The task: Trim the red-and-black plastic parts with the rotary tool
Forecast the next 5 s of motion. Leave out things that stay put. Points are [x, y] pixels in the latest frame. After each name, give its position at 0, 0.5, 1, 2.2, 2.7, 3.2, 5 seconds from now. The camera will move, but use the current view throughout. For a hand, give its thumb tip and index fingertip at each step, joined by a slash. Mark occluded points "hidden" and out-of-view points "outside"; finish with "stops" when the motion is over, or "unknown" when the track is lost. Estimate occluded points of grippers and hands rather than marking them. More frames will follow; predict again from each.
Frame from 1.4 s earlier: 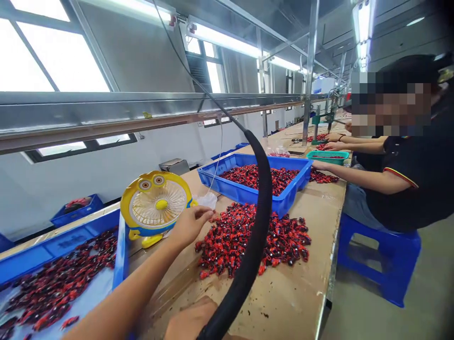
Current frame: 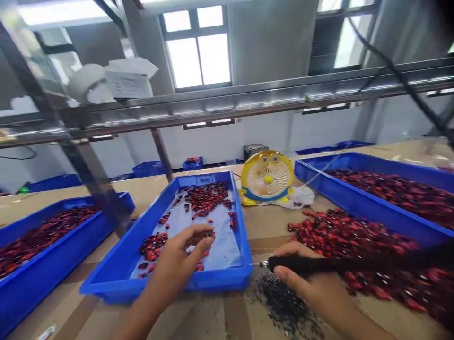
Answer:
black rotary tool with flexible shaft: [312, 265] [319, 274] [327, 288] hidden hidden [317, 318] outside
small red-and-black plastic part: [211, 233] [229, 264] [253, 304] [255, 302] [256, 308] [257, 308] [262, 320]
right hand: [276, 267]/[278, 260] [293, 267]/[286, 271] [299, 287]/[297, 293] unknown

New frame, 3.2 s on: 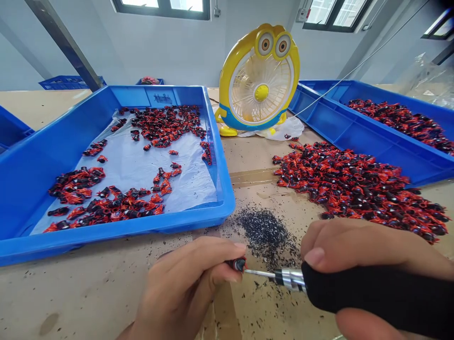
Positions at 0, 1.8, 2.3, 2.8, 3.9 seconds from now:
black rotary tool with flexible shaft: [372, 293] [362, 313] [364, 320] [353, 322] [356, 296]
left hand: [240, 271]/[245, 251] [235, 268]/[233, 255] unknown
right hand: [343, 325]/[316, 271] [286, 324]/[285, 274] [282, 307]/[290, 281] outside/[277, 291] [279, 286]/[287, 268]

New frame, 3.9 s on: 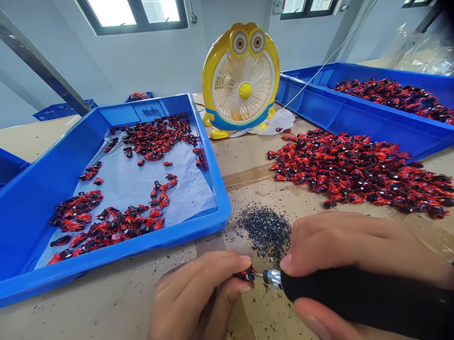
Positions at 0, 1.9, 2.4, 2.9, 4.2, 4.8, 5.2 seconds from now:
black rotary tool with flexible shaft: [358, 295] hidden hidden [361, 307] [367, 312] [364, 313] [364, 313]

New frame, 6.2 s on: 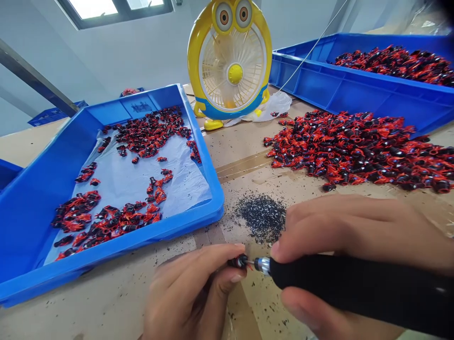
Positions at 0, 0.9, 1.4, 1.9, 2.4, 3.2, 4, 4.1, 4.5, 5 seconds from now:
black rotary tool with flexible shaft: [348, 283] [341, 276] [347, 279] [338, 276] [338, 276] hidden hidden [372, 269] [373, 269] [377, 272]
small red-and-black plastic part: [240, 261] [234, 256] [237, 256] [236, 256] [235, 253] [230, 255] [241, 258] [244, 258] [248, 259] [236, 253]
left hand: [232, 267]/[239, 253] [232, 263]/[237, 250] [231, 261]/[238, 249] [231, 263]/[238, 250] [228, 259]/[239, 247] [223, 255]/[232, 246] [235, 260]/[240, 248] [238, 262]/[242, 250] [241, 263]/[243, 252] [230, 256]/[225, 250]
right hand: [268, 291]/[277, 261] [270, 291]/[275, 252] [274, 297]/[277, 256] [270, 290]/[269, 253] [273, 290]/[273, 254] unknown

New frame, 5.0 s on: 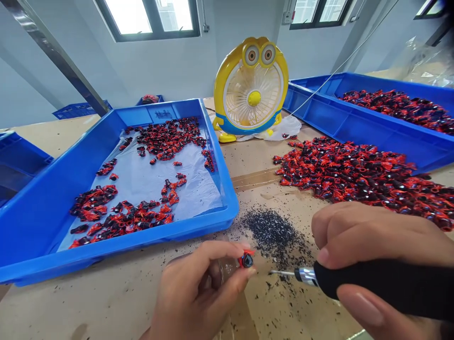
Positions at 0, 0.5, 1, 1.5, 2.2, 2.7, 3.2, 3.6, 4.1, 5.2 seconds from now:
black rotary tool with flexible shaft: [379, 283] [374, 281] [384, 292] [369, 289] [356, 295] [343, 270] [339, 279] [342, 280] [347, 276] [362, 268]
small red-and-black plastic part: [246, 260] [250, 266] [253, 267] [255, 268] [255, 265] [254, 264] [255, 267] [257, 272] [253, 266] [250, 264]
left hand: [240, 262]/[237, 256] [245, 268]/[245, 265] [249, 270]/[248, 258] [250, 269]/[252, 262] [264, 272]/[256, 261] [264, 277]/[253, 260] [263, 275]/[255, 262] [263, 278]/[257, 263] [261, 277]/[254, 262] [249, 261]/[250, 259]
right hand: [326, 280]/[328, 273] [323, 276]/[323, 270] [314, 281]/[321, 271] [299, 296]/[302, 270] [289, 303]/[294, 276] [279, 279]/[284, 263] [281, 284]/[284, 265] [285, 293]/[284, 270] [286, 278]/[288, 261] [333, 275]/[322, 258]

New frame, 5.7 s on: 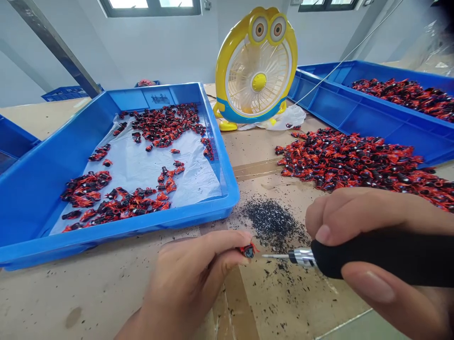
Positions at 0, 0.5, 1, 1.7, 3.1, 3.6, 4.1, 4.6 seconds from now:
black rotary tool with flexible shaft: [376, 256] [382, 265] [378, 258] [386, 234] hidden hidden hidden [376, 310]
small red-and-black plastic part: [248, 250] [252, 255] [222, 249] hidden [264, 272] [265, 279] [269, 283] [271, 283]
left hand: [247, 250]/[247, 241] [249, 258]/[254, 247] [213, 246]/[230, 228] unknown
right hand: [293, 319]/[306, 258] [342, 318]/[341, 266] [313, 326]/[311, 274] [328, 253]/[301, 231] unknown

